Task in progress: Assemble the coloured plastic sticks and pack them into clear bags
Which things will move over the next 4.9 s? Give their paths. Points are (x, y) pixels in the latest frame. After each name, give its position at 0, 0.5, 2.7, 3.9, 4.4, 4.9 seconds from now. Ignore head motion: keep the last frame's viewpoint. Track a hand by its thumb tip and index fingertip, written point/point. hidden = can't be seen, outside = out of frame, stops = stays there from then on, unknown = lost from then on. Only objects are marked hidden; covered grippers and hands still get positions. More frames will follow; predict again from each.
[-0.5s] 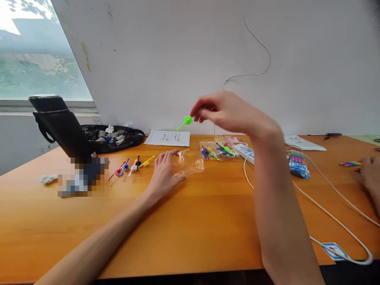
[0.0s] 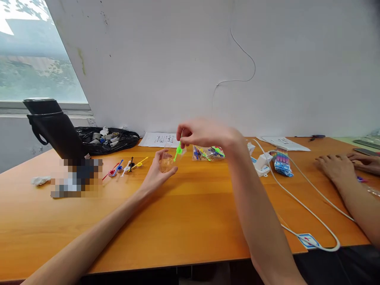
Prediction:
green plastic stick: (179, 151) hidden (166, 166) (166, 165) hidden hidden
white plastic stick: (127, 169) (127, 169) (129, 151) (169, 160) hidden hidden
yellow plastic stick: (140, 164) (140, 164) (140, 164) (140, 164) (139, 164) (136, 155)
right hand: (185, 145)/(180, 144) (167, 159)/(160, 152) (135, 146)/(131, 150) (168, 131)/(164, 134) (136, 172)/(138, 174) (144, 153)/(141, 156)

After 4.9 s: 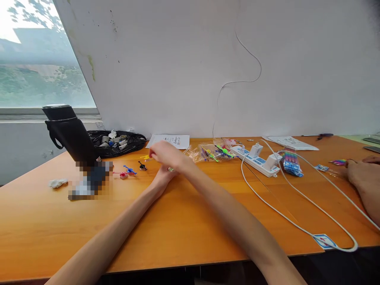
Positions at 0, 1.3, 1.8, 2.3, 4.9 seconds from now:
yellow plastic stick: (146, 157) (173, 163) hidden hidden hidden
black plastic stick: (142, 167) (142, 167) (142, 166) (153, 151) hidden
blue plastic stick: (130, 171) (130, 171) (130, 171) (130, 171) (148, 151)
right hand: (156, 155)/(152, 158) (179, 126)/(172, 129) (145, 177)/(144, 177) (157, 147)/(153, 149) (150, 139)/(149, 144)

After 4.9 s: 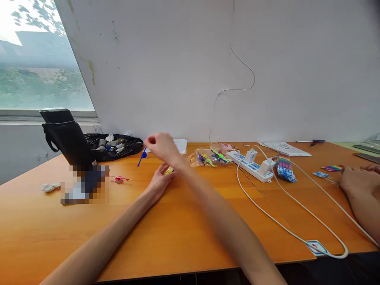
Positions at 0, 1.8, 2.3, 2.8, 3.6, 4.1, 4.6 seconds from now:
blue plastic stick: (144, 155) (177, 159) hidden hidden (177, 158) (174, 150) (176, 156)
red plastic stick: (119, 180) (119, 180) (119, 180) (130, 165) (171, 163) (170, 159) (175, 165)
clear plastic bag: (175, 167) (181, 157) hidden hidden (177, 159) (172, 157) (175, 166)
right hand: (146, 143)/(145, 148) (183, 132)/(184, 141) (135, 186)/(134, 184) (134, 161)/(134, 168) (176, 149)/(177, 156) (178, 142)/(177, 145) (186, 145)/(182, 147)

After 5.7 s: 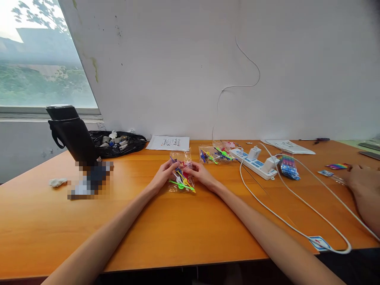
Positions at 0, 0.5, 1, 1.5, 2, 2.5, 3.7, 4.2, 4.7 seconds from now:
green plastic stick: (181, 187) (179, 192) (181, 192) (183, 191) (187, 191) (181, 182) (146, 156) hidden hidden
red plastic stick: (184, 174) (184, 180) (185, 181) (188, 182) hidden hidden hidden hidden hidden
clear plastic bag: (181, 174) (180, 180) (181, 180) (184, 179) (186, 179) (179, 172) (142, 147) (143, 156) (144, 155)
left hand: (180, 163)/(182, 163) (180, 164)/(180, 165) (177, 160)/(179, 159) (177, 161)/(178, 159) (178, 162)/(177, 159) (168, 154)/(168, 151) (144, 153)/(141, 152) (141, 158)/(137, 153) (143, 158)/(135, 151)
right hand: (184, 168)/(181, 166) (188, 163)/(187, 165) (191, 160)/(191, 162) (196, 160)/(193, 160) (192, 160)/(193, 157) (181, 172)/(181, 167) (186, 165)/(185, 158) (185, 166)/(184, 161) (207, 155)/(203, 153)

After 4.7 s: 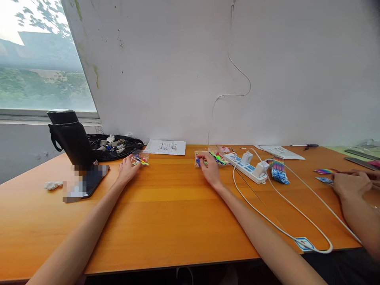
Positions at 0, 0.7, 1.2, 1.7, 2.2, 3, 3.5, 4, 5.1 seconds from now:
clear bag of coloured sticks: (218, 157) (215, 154) (193, 154) (165, 157) (154, 160) stops
clear bag of coloured sticks: (201, 160) (201, 160) (201, 160) (201, 160) (201, 160) (198, 159) (189, 161) (178, 162) (170, 161)
left hand: (139, 162)/(132, 155) (135, 158)/(133, 155) (157, 161)/(162, 158) (161, 164)/(165, 161) (147, 166)/(155, 161) (146, 164)/(150, 157) (158, 163)/(163, 160) (163, 170)/(171, 168) (172, 177)/(174, 169)
right hand: (202, 159)/(198, 157) (222, 156)/(222, 151) (199, 159)/(199, 151) (182, 173)/(180, 159) (181, 176)/(177, 164) (206, 166)/(203, 162) (199, 170)/(193, 164) (185, 176)/(182, 164) (212, 162)/(215, 155)

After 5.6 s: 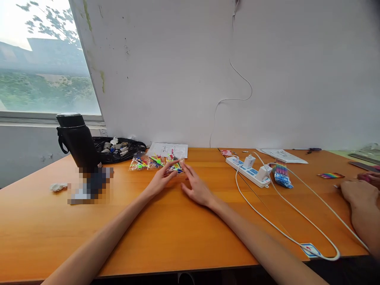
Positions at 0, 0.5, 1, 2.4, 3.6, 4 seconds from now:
clear bag of coloured sticks: (174, 160) (141, 151) (139, 157) (142, 157) stops
left hand: (177, 171)/(179, 160) (145, 159)/(137, 149) (143, 160)/(141, 155) (174, 180)/(176, 181) (174, 180)/(176, 181) (174, 179)/(178, 174)
right hand: (184, 183)/(182, 162) (185, 184)/(181, 165) (184, 184)/(179, 167) (190, 181)/(189, 183) stops

